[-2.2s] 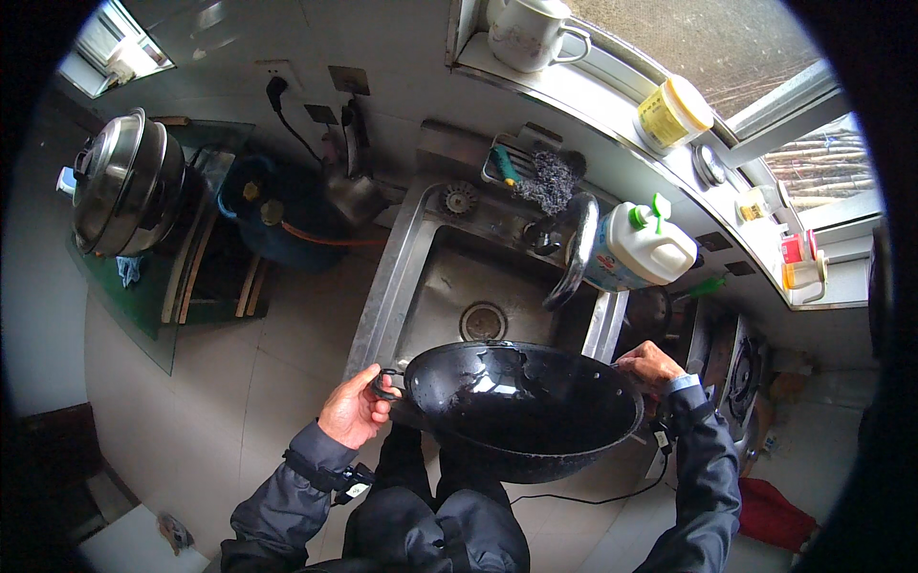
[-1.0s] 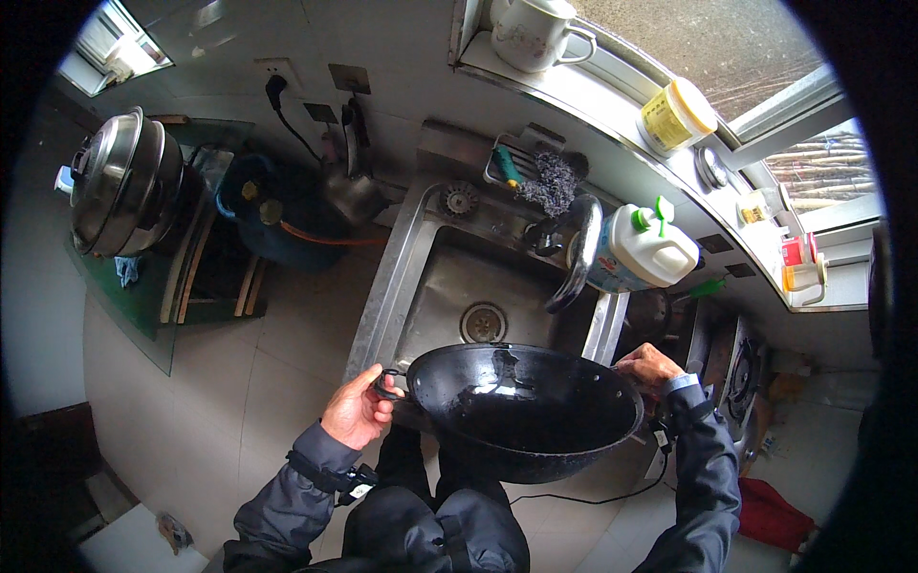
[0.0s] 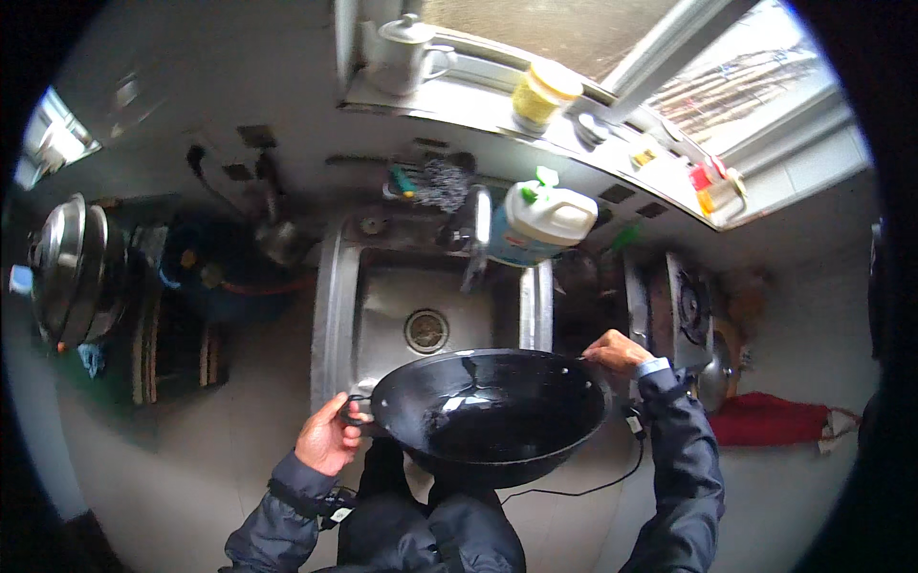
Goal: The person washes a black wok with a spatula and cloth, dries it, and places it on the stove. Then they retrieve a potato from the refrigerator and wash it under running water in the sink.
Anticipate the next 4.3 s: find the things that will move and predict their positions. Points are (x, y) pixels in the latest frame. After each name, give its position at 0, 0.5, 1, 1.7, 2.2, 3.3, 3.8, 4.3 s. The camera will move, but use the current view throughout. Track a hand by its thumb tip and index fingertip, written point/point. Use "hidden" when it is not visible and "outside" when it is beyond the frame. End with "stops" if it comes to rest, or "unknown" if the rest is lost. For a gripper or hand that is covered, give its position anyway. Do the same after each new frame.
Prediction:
black wok: (491, 415) (575, 415) (713, 328) (715, 306) (722, 298) stops
left hand: (339, 393)/(351, 408) (424, 413)/(439, 432) (679, 324)/(670, 315) (681, 285)/(673, 279) (615, 363)/(594, 351) (162, 436)/(160, 428) (93, 370)/(84, 366) (111, 355)/(104, 344)
right hand: (587, 357)/(592, 364) (650, 359)/(639, 359) (746, 317)/(741, 308) (745, 305)/(741, 297) (746, 353)/(741, 340) (536, 385)/(525, 359) (308, 428)/(319, 400) (240, 475)/(261, 461)

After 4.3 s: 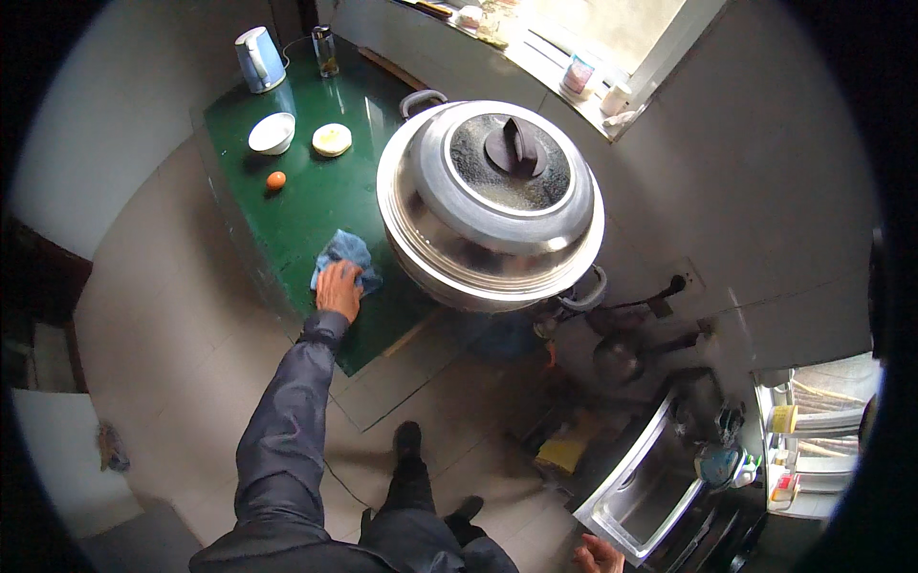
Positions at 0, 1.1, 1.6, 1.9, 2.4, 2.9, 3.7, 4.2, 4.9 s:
blue cloth: (346, 262) outside outside (748, 564) (728, 538) (724, 541) (732, 550) (732, 539) (748, 515)
left hand: (362, 292)/(360, 273) outside outside (745, 555)/(750, 546) (742, 526)/(737, 523) (742, 527)/(737, 530) stops
right hand: (583, 552)/(586, 542) outside outside (750, 570)/(756, 561) (715, 547)/(716, 540) (717, 547)/(721, 542) (731, 547)/(729, 547) (752, 533)/(750, 529) (735, 533)/(735, 531)

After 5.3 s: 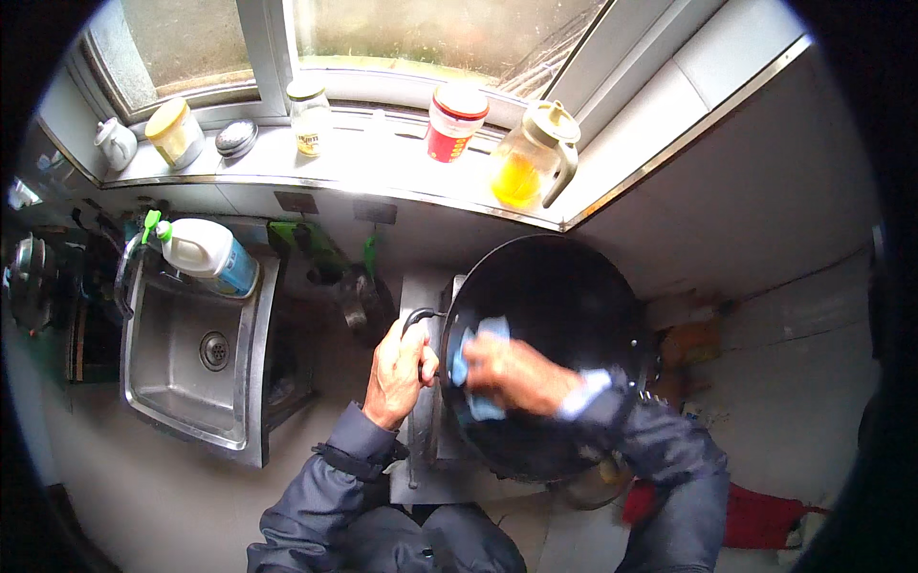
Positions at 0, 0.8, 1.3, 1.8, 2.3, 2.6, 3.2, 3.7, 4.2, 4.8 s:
blue cloth: (482, 367) (487, 394) (545, 356) (471, 326) (629, 346) (519, 245) (573, 336) (542, 365) (563, 420) (542, 485)
left hand: (418, 327)/(428, 342) (422, 329)/(430, 344) (419, 328)/(427, 344) (420, 327)/(429, 342) (418, 328)/(424, 344) (417, 329)/(425, 346) (417, 326)/(426, 342) (426, 323)/(433, 336) (386, 330)/(393, 317) (438, 510)/(454, 472)
right hand: (504, 389)/(493, 386) (492, 394)/(484, 389) (561, 332)/(546, 325) (465, 329)/(469, 305) (621, 385)/(613, 379) (516, 303)/(515, 298) (561, 341)/(553, 335) (527, 366)/(521, 356) (565, 421)/(573, 345) (633, 452)/(637, 426)

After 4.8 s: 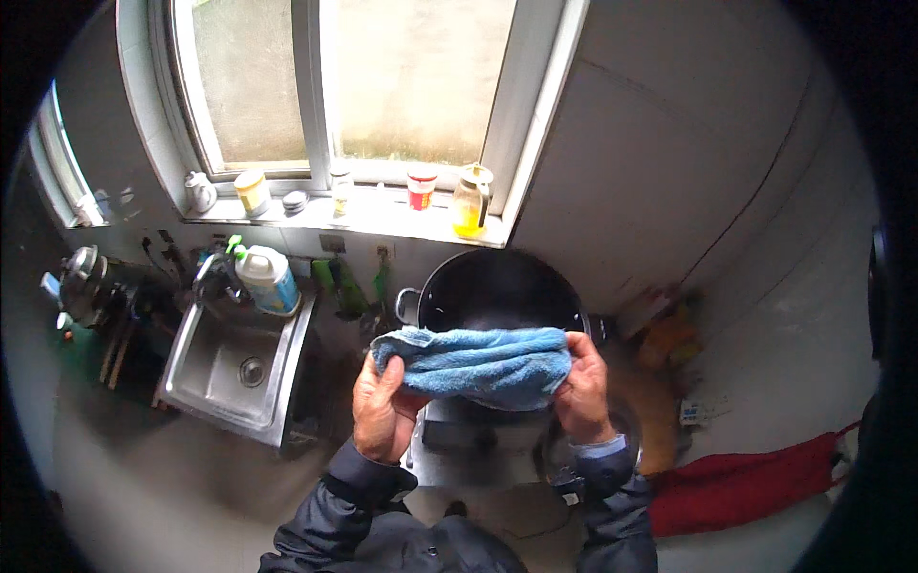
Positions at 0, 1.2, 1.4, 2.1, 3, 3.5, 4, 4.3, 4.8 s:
blue cloth: (473, 365) (333, 464) (335, 468) (331, 391) (341, 381) (330, 402) (370, 404) stops
metal spatula: (397, 389) (397, 389) (393, 387) (323, 418) (367, 464) (346, 442) (342, 429) (333, 421) (307, 392)
left hand: (396, 362)/(408, 341) (305, 466)/(324, 449) (304, 468)/(325, 451) (308, 404)/(330, 381) (340, 374)/(332, 374) (326, 398)/(344, 374) (336, 386)/(360, 376) (336, 397)/(366, 388) (343, 394)/(368, 390)
right hand: (551, 352)/(551, 335) (398, 449)/(417, 424) (407, 442)/(423, 425) (385, 459)/(381, 451) (430, 489)/(425, 485) (423, 480)/(410, 482) (416, 464)/(414, 455) (405, 467)/(404, 467) (405, 460)/(394, 461)

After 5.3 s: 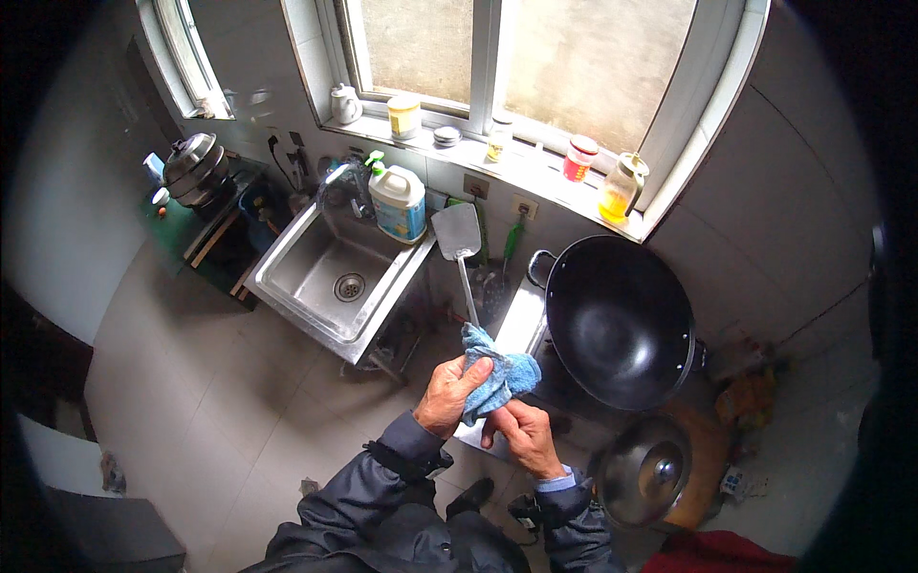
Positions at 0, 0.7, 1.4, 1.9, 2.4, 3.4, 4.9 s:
blue cloth: (496, 372) (487, 476) (460, 382) (444, 332) (449, 345) (526, 458) (505, 470)
metal spatula: (468, 294) (513, 346) (512, 352) (478, 372) (461, 391) (494, 407) (505, 418)
left hand: (482, 361)/(497, 365) (473, 463)/(489, 471) (427, 375)/(465, 374) (442, 320)/(457, 316) (420, 325)/(457, 328) (528, 465)/(526, 458) (518, 486)/(514, 481)
right hand: (494, 412)/(483, 422) (502, 389)/(479, 384) (491, 388)/(487, 400) (472, 419)/(477, 415) (480, 456)/(464, 461) (522, 505)/(517, 501) (513, 504)/(505, 511)

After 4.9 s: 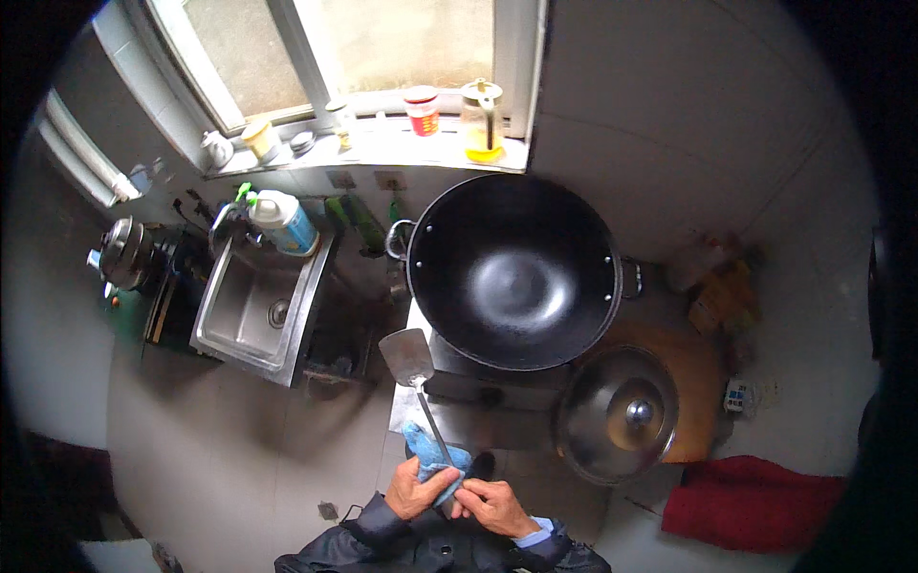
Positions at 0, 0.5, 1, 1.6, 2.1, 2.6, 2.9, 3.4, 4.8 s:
blue cloth: (436, 458) (402, 384) (403, 357) (366, 383) (450, 429) (377, 439) (308, 432) (259, 429) (113, 230)
metal spatula: (425, 404) (409, 352) (406, 398) (410, 372) (414, 343) (414, 343) (414, 343) (414, 343) hidden
left hand: (453, 473)/(453, 468) (412, 393)/(403, 397) (415, 379)/(397, 374) (337, 358)/(364, 358) (436, 441)/(453, 430) (341, 441)/(355, 425) (258, 436)/(273, 422) (211, 429)/(224, 427) (95, 261)/(92, 253)
right hand: (455, 493)/(453, 500) (470, 493)/(473, 474) (523, 484)/(530, 468) (638, 420)/(652, 398) (447, 465)/(462, 421) (404, 456)/(404, 446) (313, 470)/(306, 456) (191, 411)/(199, 406) (104, 229)/(102, 229)

